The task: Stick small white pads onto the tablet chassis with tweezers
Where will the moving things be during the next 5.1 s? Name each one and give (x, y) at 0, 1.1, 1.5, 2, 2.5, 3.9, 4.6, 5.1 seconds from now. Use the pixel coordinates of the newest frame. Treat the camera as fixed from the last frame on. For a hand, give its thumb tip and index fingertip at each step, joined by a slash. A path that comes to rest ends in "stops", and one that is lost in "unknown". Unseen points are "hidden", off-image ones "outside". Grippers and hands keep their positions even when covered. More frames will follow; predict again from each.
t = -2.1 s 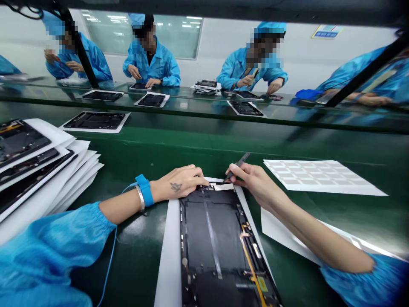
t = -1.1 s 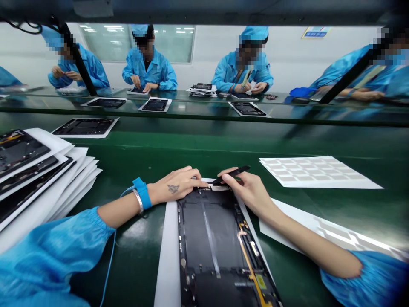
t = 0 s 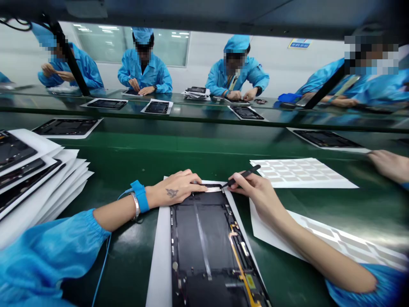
black tweezers: (242, 176) (238, 207) (237, 208) (253, 186) (229, 176) (221, 201) (218, 196) (240, 174)
black tablet chassis on white sheet: (208, 249) (208, 249) (208, 249) (208, 249) (208, 249) (208, 249) (208, 249) (204, 240)
left hand: (193, 188)/(207, 192) (192, 188)/(206, 193) (192, 189)/(206, 192) (192, 189)/(206, 191) (196, 189)/(214, 189) (187, 188)/(199, 192) (187, 188)/(199, 193) (191, 182)/(190, 181)
right hand: (233, 173)/(231, 181) (227, 203)/(218, 200) (228, 204)/(217, 202) (237, 187)/(231, 187) (222, 177)/(218, 181) (214, 202)/(202, 195) (212, 196)/(202, 194) (228, 170)/(226, 178)

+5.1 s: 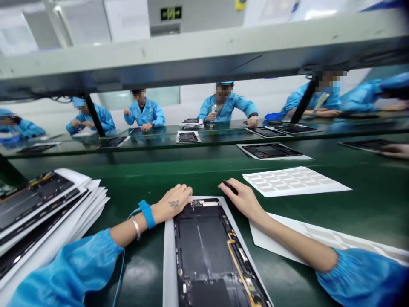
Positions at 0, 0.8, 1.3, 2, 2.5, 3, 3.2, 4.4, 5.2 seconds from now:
black tweezers: (231, 187) (230, 178) (231, 172) (228, 169) (226, 166) outside outside outside outside
black tablet chassis on white sheet: (208, 252) (173, 161) (153, 160) stops
black tablet chassis on white sheet: (272, 151) (272, 151) (272, 151) (249, 151) (217, 163) (224, 255) (218, 277) (217, 266) (217, 266)
left hand: (192, 198)/(192, 198) (182, 174)/(182, 164) (228, 234)/(236, 219) unknown
right hand: (220, 184)/(221, 191) (228, 179)/(222, 178) (224, 172)/(226, 174) (230, 157)/(232, 154) (220, 172)/(219, 172) outside/(383, 225) outside outside outside

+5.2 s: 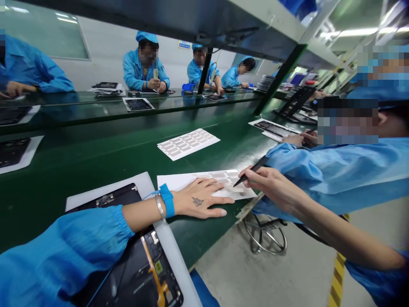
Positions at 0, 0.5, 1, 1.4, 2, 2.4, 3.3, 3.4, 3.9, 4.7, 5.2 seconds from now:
black tweezers: (251, 171) (157, 165) (119, 173) (119, 174) (119, 174) (119, 174) (118, 174) (117, 175) (126, 172) (124, 187) (133, 189)
small white adhesive pad: (230, 187) (133, 193) (117, 198) stops
left hand: (226, 216)/(233, 202) (100, 193)/(107, 192) (98, 207)/(110, 204) (98, 208)/(111, 205) (98, 208)/(111, 205) (98, 208)/(111, 205) (97, 208)/(110, 205) (97, 209)/(112, 203) (95, 207)/(113, 203) (94, 208)/(112, 204) (99, 207)/(113, 205)
right hand: (241, 170)/(240, 179) (141, 170)/(153, 174) (106, 178)/(125, 184) (105, 179)/(124, 183) (104, 178)/(124, 182) (104, 179)/(125, 183) (102, 180)/(123, 183) (102, 180)/(123, 183) (111, 179)/(125, 185) (109, 196)/(112, 199) (121, 196)/(119, 197)

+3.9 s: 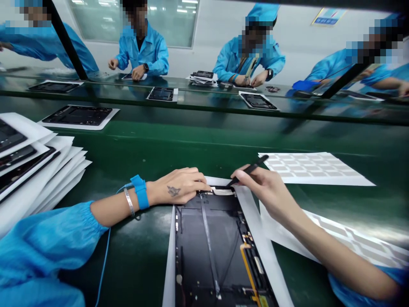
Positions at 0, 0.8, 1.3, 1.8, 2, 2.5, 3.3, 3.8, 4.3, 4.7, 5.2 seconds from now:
black tweezers: (247, 171) (242, 187) (261, 196) (257, 217) (258, 219) (254, 218) (277, 179) (264, 208) (262, 220) (262, 222) (256, 222)
left hand: (196, 187)/(210, 191) (195, 187)/(208, 192) (199, 189)/(209, 193) (201, 190)/(211, 194) (201, 190)/(212, 194) (200, 189)/(213, 194) (205, 189)/(222, 192) (206, 194)/(217, 194) (205, 193)/(212, 195) stops
right hand: (231, 171)/(231, 182) (224, 188)/(219, 190) (240, 196)/(232, 194) (240, 206)/(229, 202) (241, 206)/(229, 203) (240, 210)/(227, 205) (260, 178)/(256, 176) (251, 207)/(242, 201) (250, 214)/(239, 208) (248, 214)/(238, 208) (246, 213)/(235, 208)

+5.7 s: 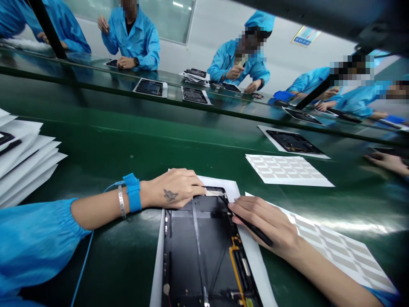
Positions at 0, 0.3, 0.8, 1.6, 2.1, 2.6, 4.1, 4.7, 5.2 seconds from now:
black tweezers: (247, 223) (246, 223) (265, 192) (218, 185) (215, 190) (224, 193) (213, 196) (262, 163) (272, 162)
black tablet chassis on white sheet: (203, 253) (203, 253) (203, 253) (203, 253) (203, 253) (203, 253) (203, 253) (198, 234) (160, 100)
left hand: (194, 191)/(202, 194) (194, 192)/(201, 195) (201, 194)/(218, 194) (192, 187)/(198, 192) (193, 181)/(199, 189) (192, 184)/(200, 184) (193, 184)/(200, 185) (193, 177)/(186, 180) (132, 90)/(125, 85)
right hand: (236, 214)/(227, 210) (236, 215)/(226, 210) (252, 190)/(244, 190) (215, 187)/(210, 193) (211, 191)/(205, 195) (221, 191)/(219, 196) (219, 195)/(205, 196) (254, 157)/(242, 161) (265, 155)/(250, 160)

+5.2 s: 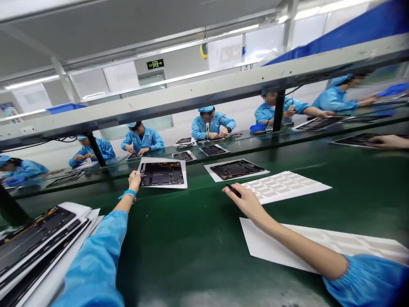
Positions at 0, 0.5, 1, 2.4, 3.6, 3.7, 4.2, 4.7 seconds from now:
black tweezers: (235, 191) hidden hidden (405, 227) (339, 229) (339, 228) (314, 204) (209, 203)
black tablet chassis on white sheet: (162, 173) (148, 183) stops
black tablet chassis on white sheet: (236, 169) (230, 171) (223, 173) hidden (210, 278) stops
small white adhesive pad: hidden hidden hidden hidden (317, 246) (318, 246) (290, 218) (201, 221)
left hand: (146, 174)/(142, 172) (186, 210)/(190, 199) (188, 213)/(194, 203) unknown
right hand: (225, 188)/(224, 194) (208, 176)/(210, 174) (205, 176)/(207, 173) (372, 219)/(358, 224) (320, 223)/(334, 243) (322, 224)/(336, 244) (298, 197)/(302, 205) (199, 201)/(208, 212)

